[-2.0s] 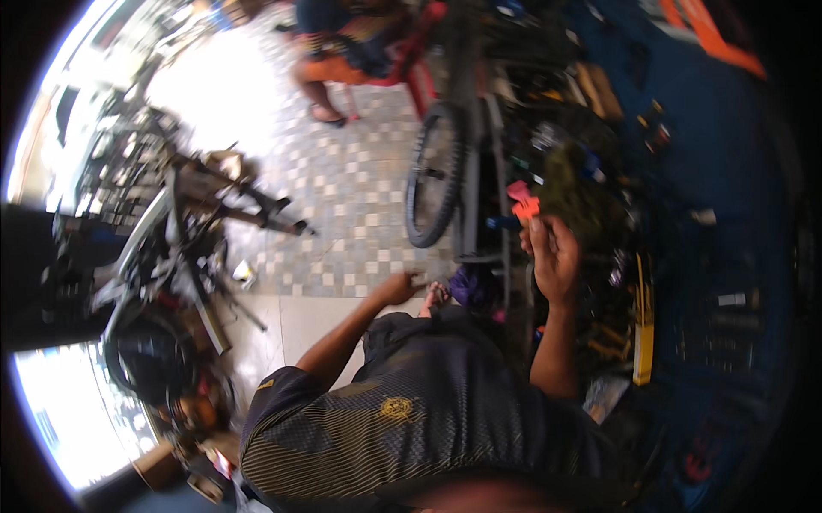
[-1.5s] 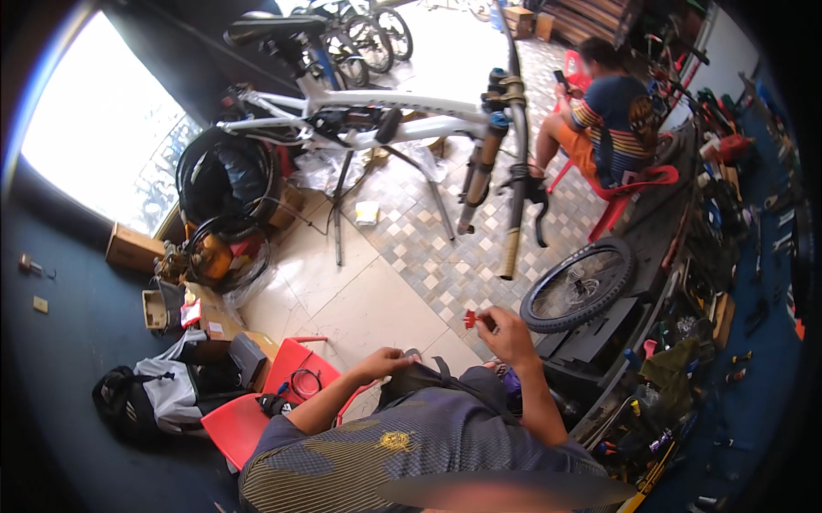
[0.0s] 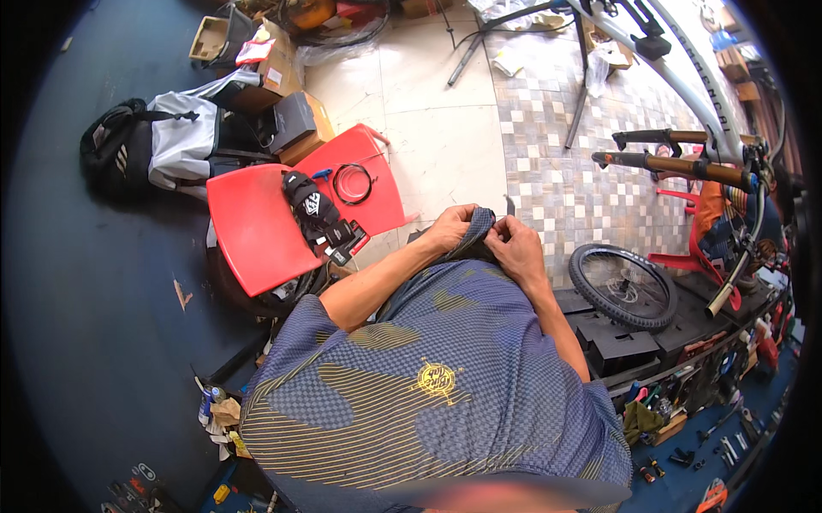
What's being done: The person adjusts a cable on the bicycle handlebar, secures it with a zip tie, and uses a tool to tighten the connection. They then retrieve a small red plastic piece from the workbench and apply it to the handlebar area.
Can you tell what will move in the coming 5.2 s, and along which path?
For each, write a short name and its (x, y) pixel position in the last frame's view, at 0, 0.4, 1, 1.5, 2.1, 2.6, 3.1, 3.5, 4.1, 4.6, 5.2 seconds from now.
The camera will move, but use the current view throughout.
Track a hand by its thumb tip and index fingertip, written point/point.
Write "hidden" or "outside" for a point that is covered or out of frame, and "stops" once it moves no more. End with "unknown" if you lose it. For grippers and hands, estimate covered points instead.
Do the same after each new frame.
small red plastic piece: hidden hidden hidden hidden hidden (425, 431) (382, 509) (403, 512) (451, 493) (477, 496) (553, 447)
clear spray bottle with purple top: hidden hidden hidden hidden hidden hidden hidden hidden hidden outside (473, 489)
left hand: (488, 217)/(492, 222) (486, 227)/(489, 231) (512, 229)/(514, 235) (547, 255)/(535, 258) (497, 277)/(488, 265) (480, 351)/(483, 345) (391, 501)/(387, 499) (411, 511)/(406, 510) (444, 492)/(447, 492) (472, 495)/(470, 490) (553, 444)/(550, 441)
right hand: (488, 232)/(497, 233) (484, 236)/(491, 237) (517, 239)/(519, 243) (541, 263)/(540, 267) (493, 285)/(484, 287) (420, 421)/(418, 419) (379, 505)/(380, 502) outside outside unknown

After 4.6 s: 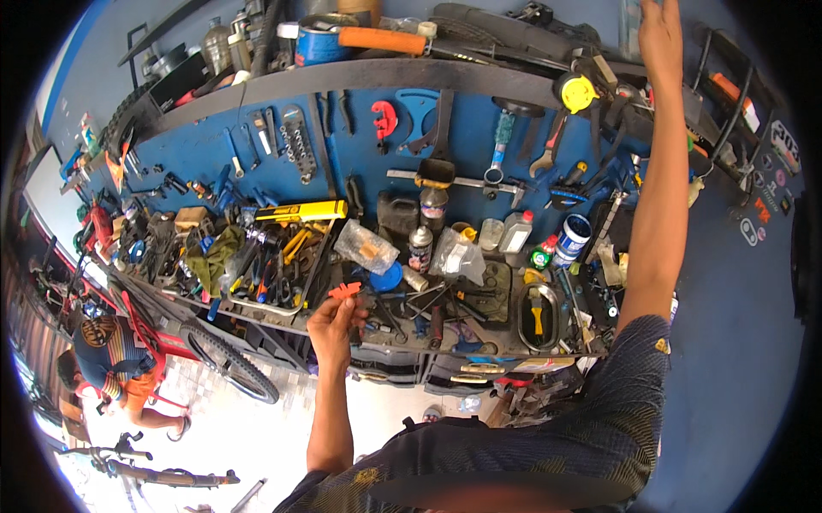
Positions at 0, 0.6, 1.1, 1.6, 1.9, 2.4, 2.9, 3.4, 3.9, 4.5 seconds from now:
small red plastic piece: (344, 291) (263, 355) (234, 382) (232, 389) (237, 399) (225, 409) (242, 396) (249, 428) (242, 462) outside
clear spray bottle with purple top: (633, 28) (329, 362) (261, 399) (252, 409) (245, 414) (252, 420) (266, 395) (332, 300) (322, 291) (322, 291)
left hand: (349, 297)/(354, 297) (262, 363)/(267, 359) (231, 394)/(237, 393) (230, 401)/(236, 400) (232, 408)/(230, 403) (223, 419)/(217, 414) (240, 409)/(233, 404) (251, 439)/(246, 439) (246, 468)/(249, 455) outside
right hand: outside (333, 357)/(308, 305) (263, 408)/(234, 378) (254, 415)/(227, 390) (245, 424)/(218, 395) (256, 431)/(227, 401) (265, 409)/(241, 371) (328, 301)/(318, 288) (251, 464)/(243, 455) outside

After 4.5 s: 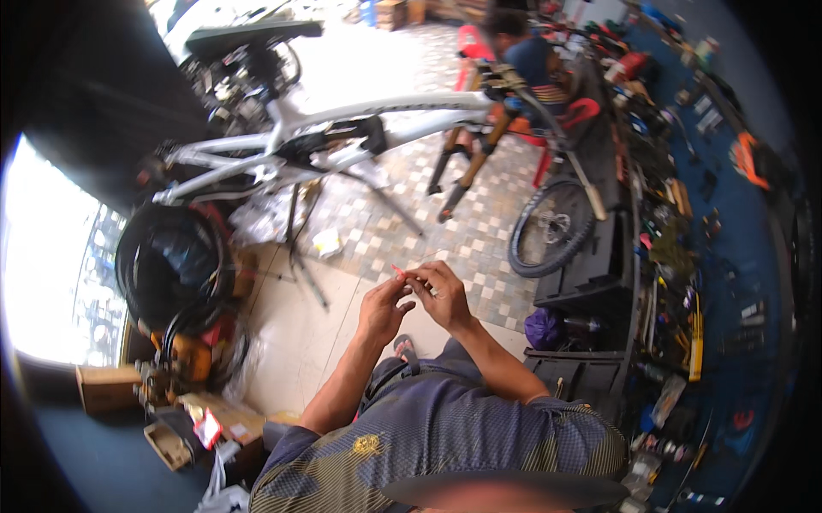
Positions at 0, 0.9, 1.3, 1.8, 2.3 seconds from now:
small red plastic piece: (399, 273) (271, 300) (253, 296) hidden hidden
left hand: (397, 277)/(406, 278) (304, 367)/(312, 361) (254, 318)/(263, 308) (233, 298)/(245, 305) (261, 297)/(270, 298)
right hand: (410, 281)/(411, 272) (271, 292)/(273, 294) (254, 290)/(257, 289) (219, 299)/(225, 298) (256, 294)/(262, 294)

